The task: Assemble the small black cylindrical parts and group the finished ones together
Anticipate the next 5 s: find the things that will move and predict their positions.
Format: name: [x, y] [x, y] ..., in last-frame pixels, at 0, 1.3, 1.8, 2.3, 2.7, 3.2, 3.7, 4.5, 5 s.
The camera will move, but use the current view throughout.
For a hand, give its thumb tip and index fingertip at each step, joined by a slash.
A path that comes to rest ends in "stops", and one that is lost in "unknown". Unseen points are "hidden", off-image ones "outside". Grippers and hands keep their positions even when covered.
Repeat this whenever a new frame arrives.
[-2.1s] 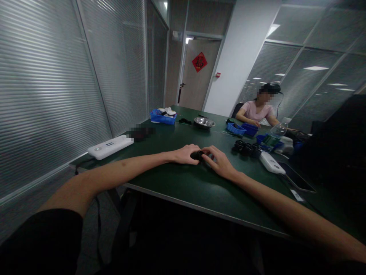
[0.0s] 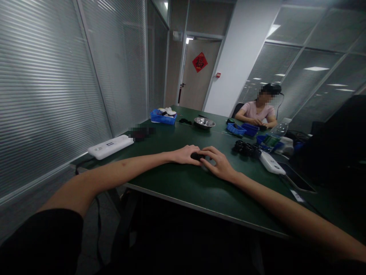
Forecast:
right hand: [203, 160]/[197, 154] [203, 162]/[197, 158] [206, 160]/[197, 155] [210, 160]/[200, 156] [212, 161]/[202, 157] [215, 159]/[205, 156] [214, 157]/[205, 151] [210, 161]/[200, 151] [208, 162]/[197, 152]

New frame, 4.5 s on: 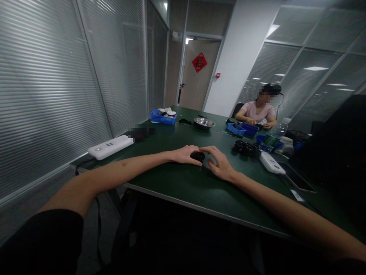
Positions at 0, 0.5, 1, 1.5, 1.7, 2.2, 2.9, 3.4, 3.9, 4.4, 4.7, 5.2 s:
right hand: [210, 161]/[199, 151] [208, 162]/[197, 152] [211, 162]/[200, 155] [214, 160]/[204, 156] [215, 160]/[204, 156] [214, 160]/[204, 157] [214, 159]/[205, 150] [209, 162]/[199, 151] [206, 162]/[196, 151] [201, 159]/[199, 150] stops

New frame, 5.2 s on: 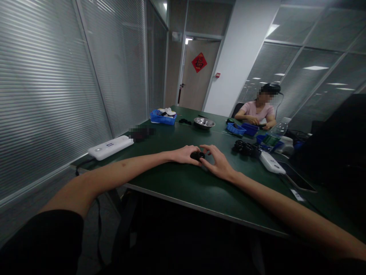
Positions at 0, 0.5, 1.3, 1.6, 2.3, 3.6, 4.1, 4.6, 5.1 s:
right hand: [202, 159]/[200, 147] [202, 159]/[200, 147] [200, 161]/[199, 148] [204, 159]/[200, 149] [206, 157]/[208, 156] [205, 158]/[204, 157] stops

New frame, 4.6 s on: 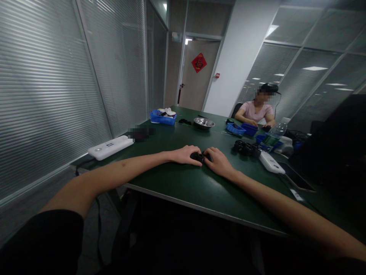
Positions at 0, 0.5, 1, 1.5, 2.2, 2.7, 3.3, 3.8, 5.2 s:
right hand: [205, 157]/[204, 157] [205, 157]/[204, 156] [205, 157]/[204, 156] [206, 153]/[204, 150] [206, 152]/[200, 150] [206, 153]/[200, 152] [202, 158]/[200, 150] [201, 160]/[198, 154] [200, 160]/[198, 153]

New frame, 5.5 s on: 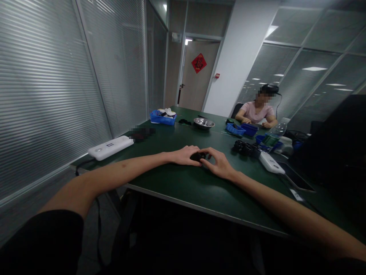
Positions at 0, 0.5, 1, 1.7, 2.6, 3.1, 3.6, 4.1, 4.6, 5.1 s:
small black cylindrical assembly: [198, 156] [198, 155] [199, 154] [199, 155] [251, 154] [254, 153] hidden hidden hidden hidden
right hand: [201, 160]/[199, 153] [199, 161]/[201, 155] [203, 156]/[202, 150] [200, 161]/[198, 152] [254, 159]/[254, 154] [255, 156]/[259, 150] [248, 144]/[252, 139] [240, 145]/[239, 140] [239, 145]/[239, 140] [248, 142]/[247, 139]

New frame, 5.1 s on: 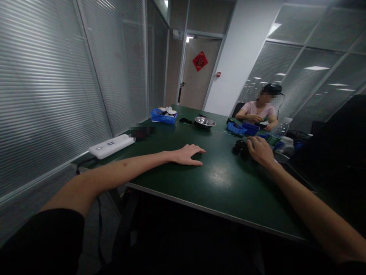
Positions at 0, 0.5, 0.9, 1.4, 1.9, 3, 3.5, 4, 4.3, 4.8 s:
small black cylindrical assembly: hidden [255, 151] [255, 152] [231, 160] [199, 156] stops
right hand: [249, 141]/[248, 139] [256, 145]/[260, 151] [257, 145]/[262, 152] [229, 147]/[235, 159] [206, 161]/[203, 157] [205, 161]/[202, 159] [206, 161]/[203, 156] [203, 161]/[207, 157] stops

